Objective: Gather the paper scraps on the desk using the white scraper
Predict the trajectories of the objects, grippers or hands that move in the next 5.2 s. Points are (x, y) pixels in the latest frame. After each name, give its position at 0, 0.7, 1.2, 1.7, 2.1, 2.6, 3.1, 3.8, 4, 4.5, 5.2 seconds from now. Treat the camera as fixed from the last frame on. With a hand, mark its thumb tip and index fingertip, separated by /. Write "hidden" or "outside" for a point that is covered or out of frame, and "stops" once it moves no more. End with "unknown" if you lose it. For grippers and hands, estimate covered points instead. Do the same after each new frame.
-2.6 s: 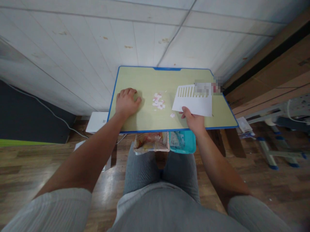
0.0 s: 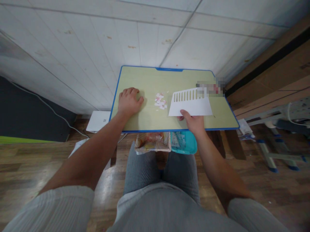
white slotted plastic scraper: (190, 104) (179, 111) (179, 111) (193, 101) (186, 90) (192, 101) (199, 107) (186, 116) (185, 116) (192, 111) (192, 115)
white paper scrap: hidden hidden hidden hidden (165, 107) (169, 111) (174, 116) (163, 130) (163, 130) hidden hidden
right hand: (179, 109)/(182, 116) (170, 120)/(174, 120) (169, 120)/(173, 120) (183, 108)/(184, 112) (176, 98)/(178, 104) (182, 104)/(184, 118) (185, 110)/(186, 123) (176, 122)/(176, 130) (174, 123)/(176, 129) (178, 118)/(180, 130) (181, 122)/(185, 134)

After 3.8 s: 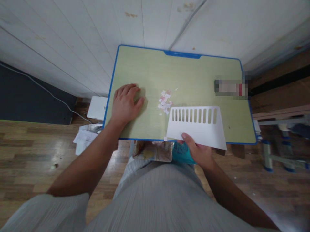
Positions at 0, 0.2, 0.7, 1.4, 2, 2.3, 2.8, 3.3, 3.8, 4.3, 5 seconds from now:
white slotted plastic scraper: (195, 126) (194, 126) (204, 123) (202, 126) (199, 125) (206, 115) (213, 121) (219, 124) (213, 115) (193, 105) (194, 107)
white paper scrap: hidden hidden (171, 127) (171, 127) (171, 127) (171, 127) (181, 134) (188, 140) hidden hidden hidden
white paper scrap: hidden hidden hidden hidden hidden (166, 112) (166, 112) (166, 112) (166, 112) (166, 112) (166, 119)
right hand: (181, 134)/(180, 140) (179, 134)/(180, 138) (185, 129)/(185, 141) (188, 133)/(189, 144) (186, 133)/(186, 144) (189, 122)/(189, 134) (197, 128)/(199, 140) (202, 132)/(205, 143) (197, 121)/(197, 129) (179, 114)/(182, 122) (180, 115)/(183, 126)

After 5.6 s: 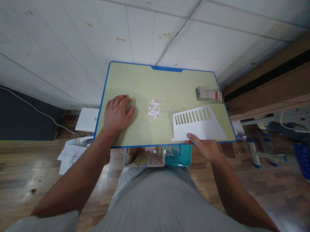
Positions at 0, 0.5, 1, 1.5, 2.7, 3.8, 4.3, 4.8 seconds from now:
white slotted plastic scraper: (196, 124) (200, 124) (196, 127) (185, 103) (184, 106) (178, 121) (195, 119) (197, 116)
right hand: (187, 132)/(189, 143) (190, 132)/(190, 141) (188, 136)/(190, 141) (173, 109)/(175, 116) (172, 114)/(175, 121) (168, 132)/(172, 140) (182, 124)/(183, 135) (183, 120)/(184, 131)

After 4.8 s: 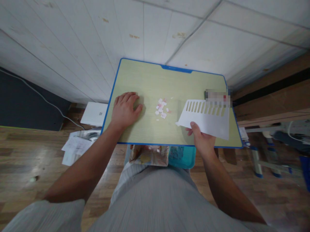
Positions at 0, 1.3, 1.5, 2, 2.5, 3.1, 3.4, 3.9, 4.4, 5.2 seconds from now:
white slotted plastic scraper: (205, 119) (198, 114) (199, 106) (194, 110) (196, 119) (190, 123) (191, 123) (187, 124) (194, 118) (201, 111)
left hand: (140, 105)/(140, 98) (140, 105)/(141, 98) (141, 105)/(141, 98) (140, 105)/(141, 98) (140, 105)/(141, 98) (141, 105)/(141, 97) (140, 104)/(140, 97) (140, 101)/(139, 95) (137, 103)/(136, 99) (149, 82)/(149, 79)
right hand: (189, 121)/(190, 132) (184, 120)/(185, 128) (185, 112)/(185, 121) (181, 115)/(182, 125) (183, 126)/(186, 137) (179, 130)/(183, 140) (179, 130)/(181, 138) (174, 132)/(178, 132) (183, 122)/(183, 121) (188, 116)/(190, 125)

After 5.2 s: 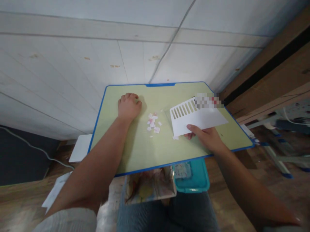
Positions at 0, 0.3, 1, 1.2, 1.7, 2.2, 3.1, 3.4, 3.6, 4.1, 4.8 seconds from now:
white slotted plastic scraper: (196, 117) (203, 130) (204, 131) (208, 123) (184, 109) (190, 110) (190, 113) (196, 123) (206, 129) (205, 133) (197, 115)
white paper scrap: (175, 137) (186, 156) (191, 160) hidden hidden hidden hidden hidden hidden hidden hidden
pinkish white paper scrap: (157, 130) (157, 130) (157, 130) (157, 130) (162, 133) (161, 132) (161, 132) (170, 148) (178, 152) (181, 158) hidden
left hand: (137, 102)/(137, 99) (138, 101)/(138, 98) (138, 101)/(138, 98) (138, 102)/(139, 98) (139, 102)/(140, 99) (139, 102)/(140, 98) (140, 102)/(140, 98) (141, 101)/(141, 97) (140, 102)/(141, 98) (144, 97)/(140, 97) (142, 101)/(140, 96)
right hand: (185, 125)/(189, 135) (194, 138)/(201, 149) (199, 141)/(204, 145) (194, 129)/(198, 136) (173, 118)/(175, 124) (174, 121)/(178, 130) (177, 126)/(181, 137) (184, 135)/(189, 149) (193, 139)/(199, 149) (194, 143)/(201, 152) (183, 125)/(187, 132)

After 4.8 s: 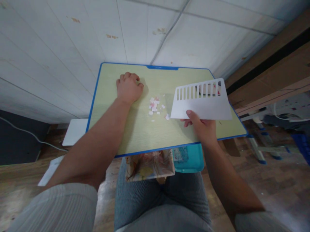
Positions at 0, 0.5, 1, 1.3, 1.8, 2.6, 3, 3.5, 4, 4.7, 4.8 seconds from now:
white slotted plastic scraper: (201, 101) (202, 107) (206, 105) (217, 109) (220, 121) (214, 121) (215, 120) (217, 117) (213, 118) (208, 104) (210, 105)
white paper scrap: (168, 117) (173, 121) (176, 122) (178, 122) (187, 140) hidden hidden hidden hidden hidden hidden
left hand: (142, 84)/(140, 79) (139, 85)/(140, 81) (141, 84)/(140, 80) (149, 78)/(141, 79) (141, 83)/(140, 78) (139, 83)/(137, 78) stops
right hand: (186, 110)/(188, 118) (189, 115)/(192, 125) (190, 112)/(192, 120) (198, 113)/(197, 125) (204, 128)/(206, 136) (201, 127)/(206, 136) (200, 126)/(205, 132) (201, 124)/(206, 131) (201, 126)/(206, 129) (192, 112)/(194, 119) (192, 112)/(194, 119)

